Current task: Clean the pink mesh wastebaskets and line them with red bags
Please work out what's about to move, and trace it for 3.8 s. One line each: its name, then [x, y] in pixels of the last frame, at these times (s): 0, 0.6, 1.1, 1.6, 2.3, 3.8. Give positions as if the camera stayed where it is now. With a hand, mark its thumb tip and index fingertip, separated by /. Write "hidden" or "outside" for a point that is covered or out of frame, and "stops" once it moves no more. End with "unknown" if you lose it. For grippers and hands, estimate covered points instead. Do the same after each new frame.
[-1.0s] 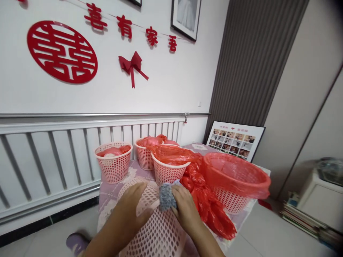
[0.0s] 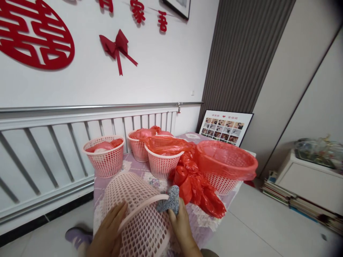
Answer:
grey fuzzy cleaning cloth: [171, 201] [137, 202] [144, 201] [167, 196] [159, 189] [163, 191]
left hand: [116, 229]/[126, 208] [119, 226]/[126, 206] [115, 231]/[128, 208] [114, 233]/[125, 211] [111, 236]/[115, 215] [108, 235]/[113, 215]
right hand: [171, 207]/[171, 197] [142, 199]/[139, 196] [153, 207]/[146, 196] [170, 205]/[169, 191] [164, 195]/[160, 184] [167, 198]/[164, 185]

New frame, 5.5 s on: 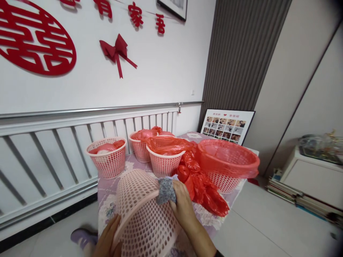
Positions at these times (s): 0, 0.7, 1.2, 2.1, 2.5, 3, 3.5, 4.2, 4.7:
pink mesh wastebasket: [145, 213] [140, 210] [142, 211] [139, 212] [139, 210] [138, 212] [140, 212] [135, 212] [133, 214]
grey fuzzy cleaning cloth: [166, 190] [159, 195] [176, 204] [148, 197] [171, 199] [174, 217] [171, 195] [162, 198] [169, 217]
left hand: [117, 235]/[121, 214] [116, 227]/[124, 207] [115, 228]/[122, 208] [117, 224]/[124, 206] [115, 228]/[122, 208] [111, 231]/[117, 209] [109, 235]/[113, 216] [109, 227]/[117, 207] [105, 230]/[110, 209]
right hand: [171, 196]/[167, 184] [166, 205]/[162, 191] [176, 212]/[177, 201] [157, 203]/[150, 192] [172, 206]/[173, 193] [172, 221]/[175, 213] [172, 201]/[172, 189] [166, 205]/[164, 191] [168, 221]/[170, 213]

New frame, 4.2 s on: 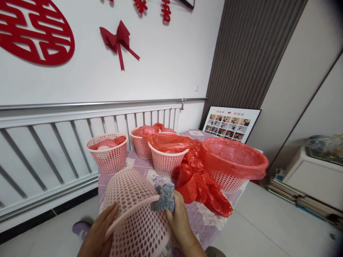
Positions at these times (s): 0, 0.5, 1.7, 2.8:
grey fuzzy cleaning cloth: [165, 198] [171, 217] [168, 205] [158, 203]
left hand: [110, 228]/[118, 208] [105, 230]/[110, 209] [104, 232]/[112, 210] [112, 231]/[119, 212]
right hand: [169, 206]/[167, 191] [170, 220]/[172, 213] [171, 213]/[170, 197] [166, 212]/[160, 199]

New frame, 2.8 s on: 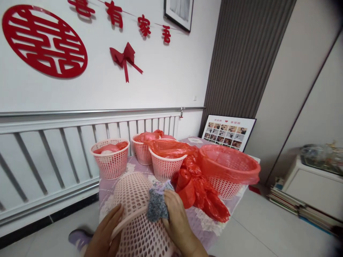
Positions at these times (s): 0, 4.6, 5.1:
pink mesh wastebasket: [143, 216] [142, 209] [144, 208]
grey fuzzy cleaning cloth: [158, 202] [136, 204] [124, 186]
left hand: [115, 228]/[122, 210] [121, 198]/[119, 184] [121, 199]/[117, 188]
right hand: [165, 211]/[160, 198] [142, 235]/[131, 198] [128, 192]/[120, 183]

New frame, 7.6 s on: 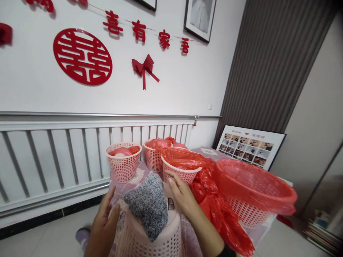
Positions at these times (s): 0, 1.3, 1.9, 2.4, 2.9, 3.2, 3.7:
pink mesh wastebasket: [152, 227] [154, 222] [152, 220] [153, 220] [153, 222] [153, 223] [155, 223]
grey fuzzy cleaning cloth: [149, 204] [138, 201] [155, 210] [147, 188] [134, 204] [156, 211] [161, 202]
right hand: [167, 180]/[163, 172] [171, 193]/[166, 182] [171, 191]/[165, 183] [172, 194]/[166, 184] [171, 194]/[166, 184] [172, 192]/[168, 184] [173, 187]/[169, 183]

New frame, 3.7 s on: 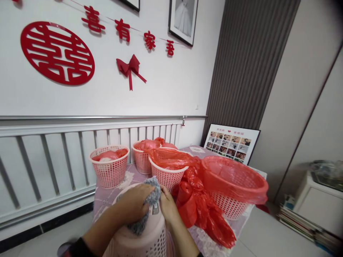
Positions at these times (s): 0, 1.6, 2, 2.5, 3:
grey fuzzy cleaning cloth: [146, 205] [141, 221] [126, 205] [139, 185] [152, 204]
left hand: [145, 205]/[155, 190] [128, 244]/[137, 220] [125, 201]/[133, 187] [138, 180]/[142, 170] [151, 206]/[161, 190]
right hand: [158, 189]/[155, 185] [157, 189]/[155, 185] [157, 188]/[154, 185] [158, 188]/[156, 184] [173, 201]/[174, 194]

